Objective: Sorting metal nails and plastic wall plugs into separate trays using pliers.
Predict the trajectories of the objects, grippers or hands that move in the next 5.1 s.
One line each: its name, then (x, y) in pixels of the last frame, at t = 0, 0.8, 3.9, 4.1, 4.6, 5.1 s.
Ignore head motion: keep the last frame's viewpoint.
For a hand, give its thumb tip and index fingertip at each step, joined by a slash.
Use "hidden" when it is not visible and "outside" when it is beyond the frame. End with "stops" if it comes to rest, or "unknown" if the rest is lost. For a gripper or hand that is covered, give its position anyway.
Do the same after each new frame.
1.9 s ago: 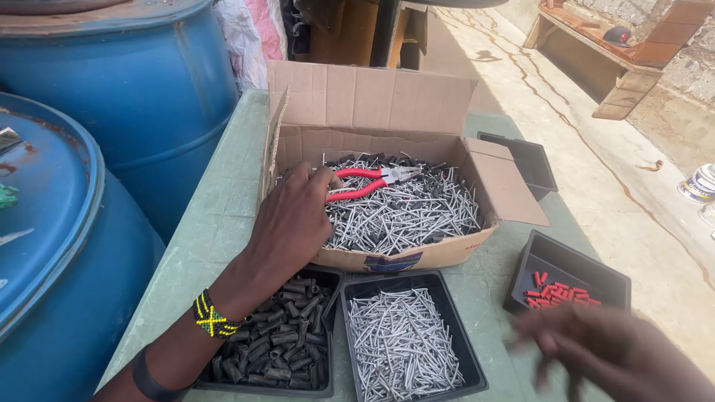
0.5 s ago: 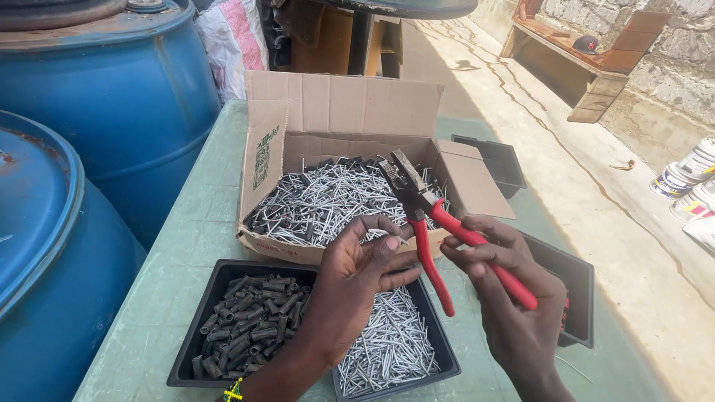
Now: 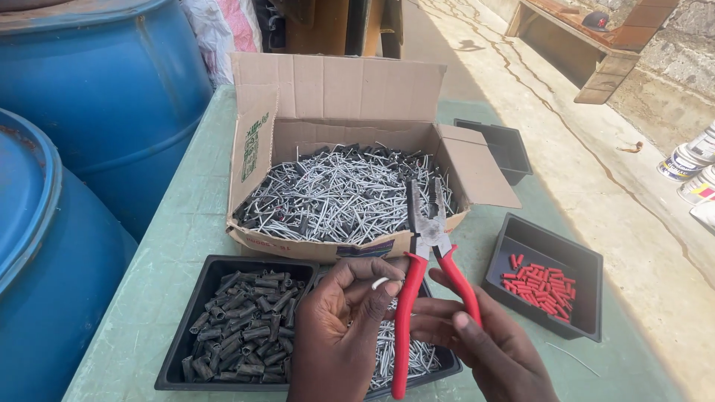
red-handled pliers: (432, 259) (428, 316) (415, 334) (404, 340) (421, 336) (452, 331)
silver metal nail: (380, 283) (401, 271) (384, 292) (386, 294) (393, 300) hidden
left hand: (395, 282)/(398, 282) (364, 282)/(386, 270) (376, 306)/(381, 282) (383, 314)/(367, 274) (374, 300)/(378, 293) (371, 309)/(373, 317)
right hand: (460, 317)/(433, 269) (469, 361)/(392, 334) (400, 368)/(388, 360) (395, 372)/(366, 358) (431, 351)/(379, 347) (441, 355)/(429, 295)

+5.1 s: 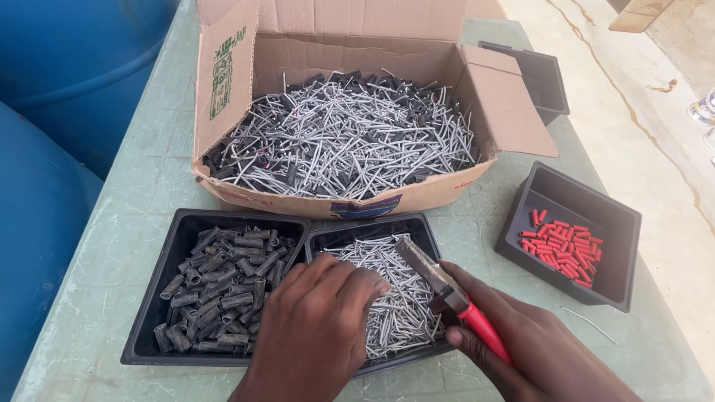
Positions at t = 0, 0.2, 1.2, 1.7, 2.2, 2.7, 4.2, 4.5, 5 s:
red-handled pliers: (465, 309) (467, 300) (495, 305) (483, 293) (429, 282) (413, 276) hidden hidden hidden
left hand: (368, 283)/(371, 292) (363, 274)/(369, 264) (318, 94)/(333, 104) (386, 96)/(401, 87) (397, 254)/(404, 243) (378, 236)/(392, 231) unknown
right hand: (450, 335)/(438, 263) (450, 326)/(428, 254) (510, 324)/(454, 290) (505, 309)/(442, 275) (434, 295)/(392, 289) (405, 288)/(383, 299) unknown

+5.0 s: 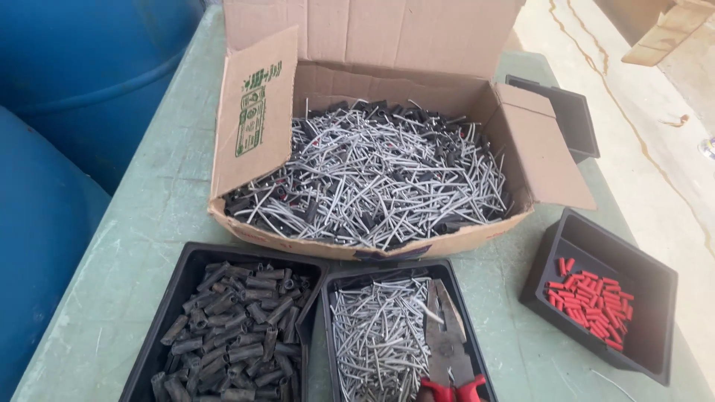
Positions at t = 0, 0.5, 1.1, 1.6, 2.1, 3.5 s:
red-handled pliers: hidden (484, 365) (458, 363) (510, 361) (560, 352) (492, 399)
silver metal nail: hidden (469, 300) (447, 313) hidden hidden hidden

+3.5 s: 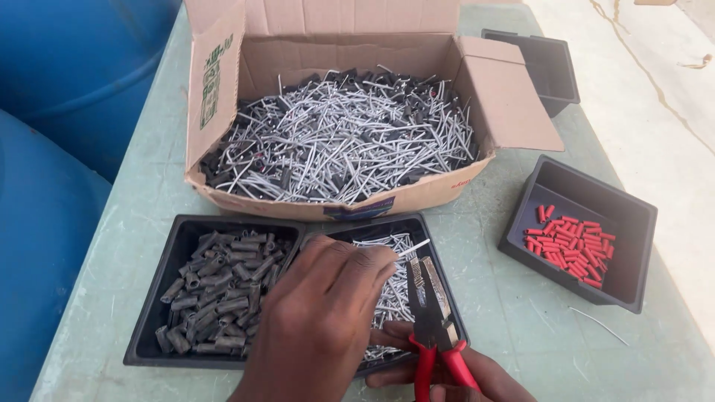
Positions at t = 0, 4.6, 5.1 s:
left hand: (388, 257)/(386, 258) (331, 278)/(341, 252) (355, 125)/(362, 132)

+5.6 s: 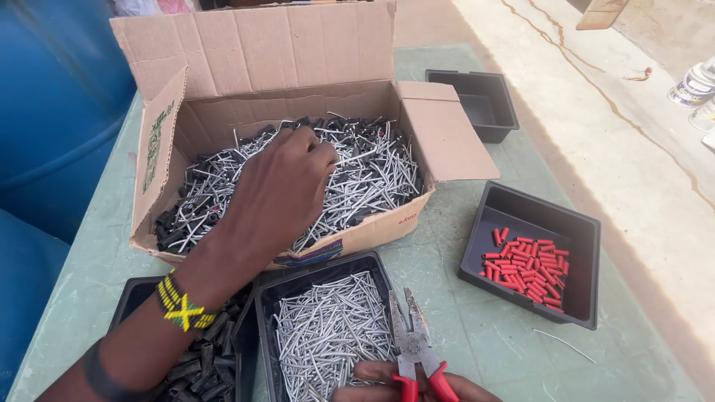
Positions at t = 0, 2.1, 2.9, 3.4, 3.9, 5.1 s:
red-handled pliers: hidden hidden (359, 340) (353, 339) (342, 347) (369, 361)
silver metal nail: hidden hidden (342, 288) (336, 294) hidden (322, 297)

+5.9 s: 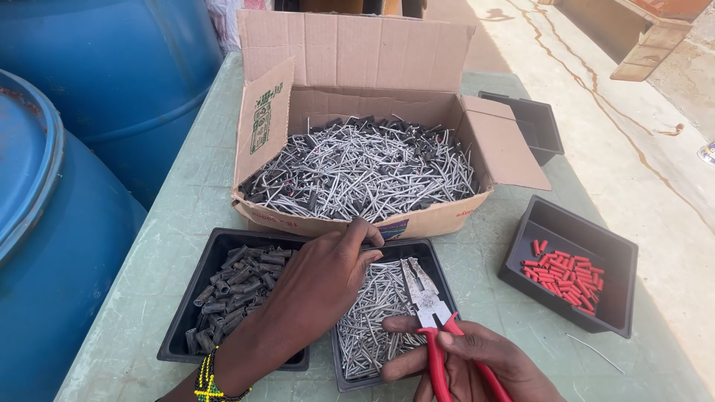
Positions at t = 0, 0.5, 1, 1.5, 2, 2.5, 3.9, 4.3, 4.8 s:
red-handled pliers: (439, 325) (458, 336) (474, 369) (459, 377) (454, 378) (458, 385) (422, 398) (418, 401) outside
left hand: (377, 256)/(376, 246) (326, 181)/(370, 174) (372, 180)/(368, 174) (369, 156)/(374, 157) (359, 164)/(373, 158) (355, 163)/(364, 149) (404, 348)/(411, 347) (397, 330)/(395, 328) (392, 333)/(388, 335)
right hand: (437, 341)/(386, 326) (460, 356)/(401, 315) (475, 398)/(423, 328) outside/(409, 337) outside/(406, 338) outside/(409, 345) outside/(378, 369) outside/(377, 378) outside/(373, 384)

